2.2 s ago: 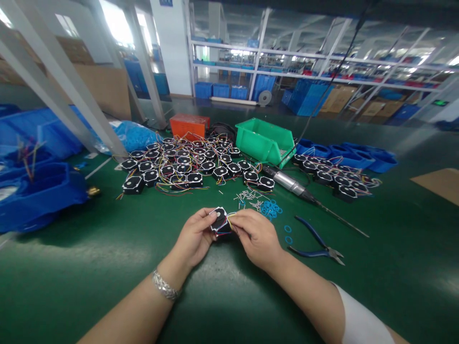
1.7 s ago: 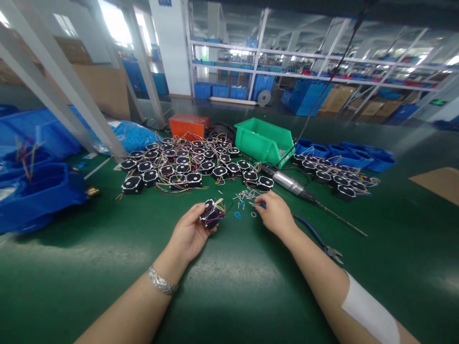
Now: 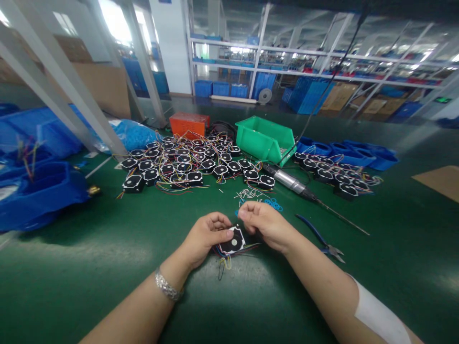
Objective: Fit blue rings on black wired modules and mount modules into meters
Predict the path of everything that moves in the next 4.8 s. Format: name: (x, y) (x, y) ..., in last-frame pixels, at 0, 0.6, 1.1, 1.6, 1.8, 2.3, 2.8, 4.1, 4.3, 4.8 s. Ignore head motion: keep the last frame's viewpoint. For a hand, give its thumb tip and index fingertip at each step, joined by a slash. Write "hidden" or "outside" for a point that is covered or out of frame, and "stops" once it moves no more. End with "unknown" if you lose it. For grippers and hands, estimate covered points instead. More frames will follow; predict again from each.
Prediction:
black wired module: (232, 240) (231, 234) (204, 210) (200, 206) (197, 195) (196, 189) stops
black wired module: (349, 191) (349, 191) (349, 191) (348, 187) (348, 186) (289, 209) (213, 213) (229, 227) (230, 231) (215, 216)
left hand: (235, 234)/(230, 225) (234, 228)/(221, 215) (202, 203)/(195, 209) (219, 216)/(212, 222) (221, 219)/(218, 209) (241, 229)/(250, 234) (220, 210)/(221, 207) (229, 217)/(235, 218) (228, 215)/(232, 219) (220, 209)/(222, 209)
right hand: (238, 213)/(243, 218) (243, 225)/(238, 216) (261, 206)/(257, 198) (335, 189)/(343, 180) (340, 194)/(351, 189) (283, 207)/(285, 188) (239, 214)/(237, 207) (232, 218)/(229, 222) (233, 218)/(226, 218) (228, 191)/(231, 188)

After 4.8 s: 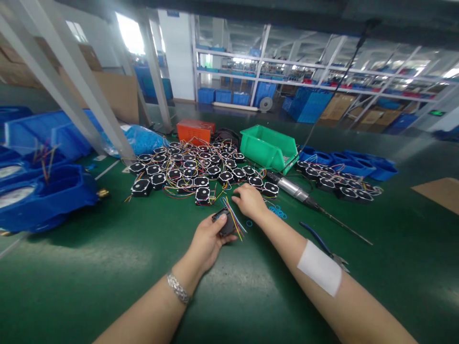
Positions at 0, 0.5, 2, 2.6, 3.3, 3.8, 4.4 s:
black wired module: (224, 223) (221, 223) (239, 224) (236, 224) (237, 225) (245, 231) (246, 234)
left hand: (228, 216)/(230, 216) (226, 214)/(230, 215) (241, 235)/(236, 220) (239, 236)/(235, 222) (241, 236)/(237, 222) (238, 236)/(234, 224) (239, 237)/(236, 226)
right hand: (234, 198)/(236, 194) (242, 201)/(242, 201) (256, 223)/(250, 220) (252, 229)/(246, 228) (247, 232)/(248, 235) (252, 220)/(253, 221) (254, 223)/(248, 227)

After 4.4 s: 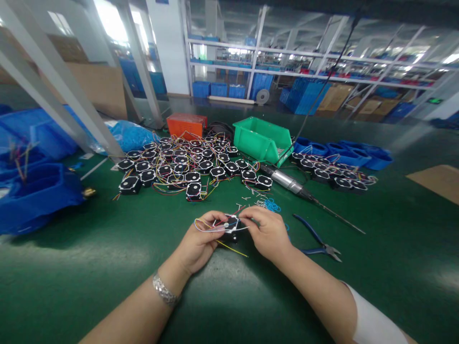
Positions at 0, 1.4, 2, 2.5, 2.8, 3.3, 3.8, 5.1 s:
black wired module: (229, 227) (220, 218) (227, 235) (235, 250) (235, 252) (227, 240) (210, 219) (227, 197)
black wired module: (321, 175) (321, 175) (321, 175) (321, 175) (321, 175) (321, 175) (331, 176) (251, 226)
left hand: (227, 231)/(224, 220) (218, 215)/(217, 203) (228, 226)/(227, 220) (236, 245)/(228, 232) (238, 247)/(231, 235) (229, 226)/(220, 229) (210, 213)/(198, 203) (243, 251)/(248, 223)
right hand: (244, 217)/(239, 221) (244, 200)/(239, 199) (242, 221)/(240, 222) (239, 223)/(237, 224) (233, 228)/(228, 232) (242, 219)/(231, 218) (330, 183)/(330, 175) (266, 224)/(257, 218)

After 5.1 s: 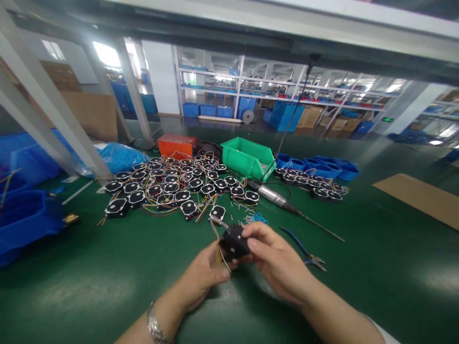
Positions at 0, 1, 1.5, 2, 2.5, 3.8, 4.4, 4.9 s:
black wired module: (236, 242) (217, 242) (214, 236) (216, 236) (228, 252) (205, 235) stops
left hand: (230, 268)/(236, 239) (222, 243)/(222, 240) (219, 239)/(221, 237) (217, 239)/(221, 236) (231, 252)/(236, 243) (209, 233)/(210, 225) (215, 242)/(206, 227) (215, 241)/(205, 227)
right hand: (249, 239)/(243, 234) (248, 280)/(245, 276) unknown

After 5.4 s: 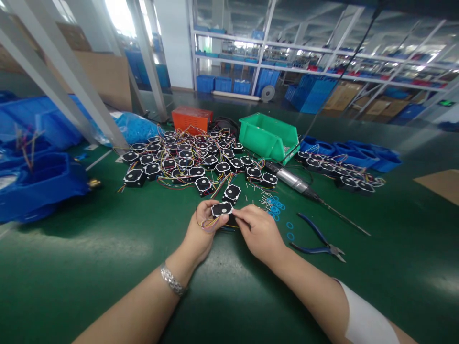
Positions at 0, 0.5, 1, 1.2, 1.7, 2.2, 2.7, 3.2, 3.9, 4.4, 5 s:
black wired module: (222, 210) (231, 214) (233, 214) (232, 214) (225, 208) (228, 210) (233, 213) (236, 221) (236, 223) (237, 224) (235, 221)
left hand: (228, 216)/(218, 204) (232, 222)/(229, 200) (232, 221)/(229, 201) (232, 221)/(229, 201) (225, 214)/(220, 195) (229, 217)/(225, 197) (231, 220)/(228, 199) (232, 221)/(230, 209) stops
right hand: (237, 218)/(229, 214) (246, 210)/(246, 207) (244, 206)/(244, 203) (244, 209)/(242, 210) (255, 204)/(251, 199) (249, 211)/(249, 211) (256, 214)/(251, 215) (246, 207)/(248, 204) (245, 212)/(241, 207) (244, 207)/(240, 207) (243, 207)/(238, 207)

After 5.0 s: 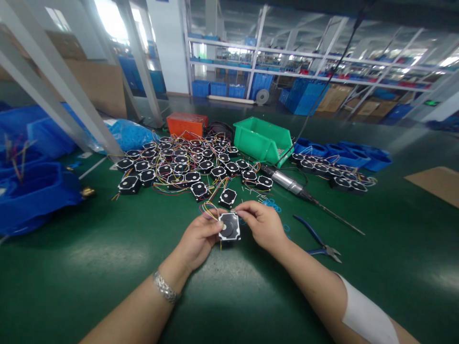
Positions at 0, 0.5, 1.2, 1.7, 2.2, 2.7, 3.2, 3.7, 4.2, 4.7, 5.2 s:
black wired module: (229, 226) (236, 239) (238, 247) (186, 215) (184, 200) (173, 197) stops
black wired module: (343, 183) (343, 183) (343, 183) (345, 183) (346, 182) (332, 178) (222, 222) (231, 224) (235, 226) (234, 231) (234, 231)
small blue ring: hidden hidden hidden hidden hidden hidden hidden (252, 216) (235, 230) hidden hidden
left hand: (226, 224)/(225, 214) (233, 237)/(227, 221) (235, 241)/(230, 228) (185, 203)/(182, 205) (196, 205)/(192, 208) (230, 221)/(233, 232) (224, 224)/(228, 216) (229, 219)/(233, 218) (229, 218)/(238, 217) (231, 221)/(241, 221) (231, 220)/(242, 222)
right hand: (239, 211)/(233, 212) (241, 215)/(235, 216) (239, 230)/(225, 235) (321, 177)/(318, 170) (342, 189)/(333, 182) (318, 189)/(331, 169) (247, 223)/(247, 203) (251, 216)/(254, 216) (239, 227)/(240, 229) (234, 229)/(234, 231) (235, 231)/(235, 233)

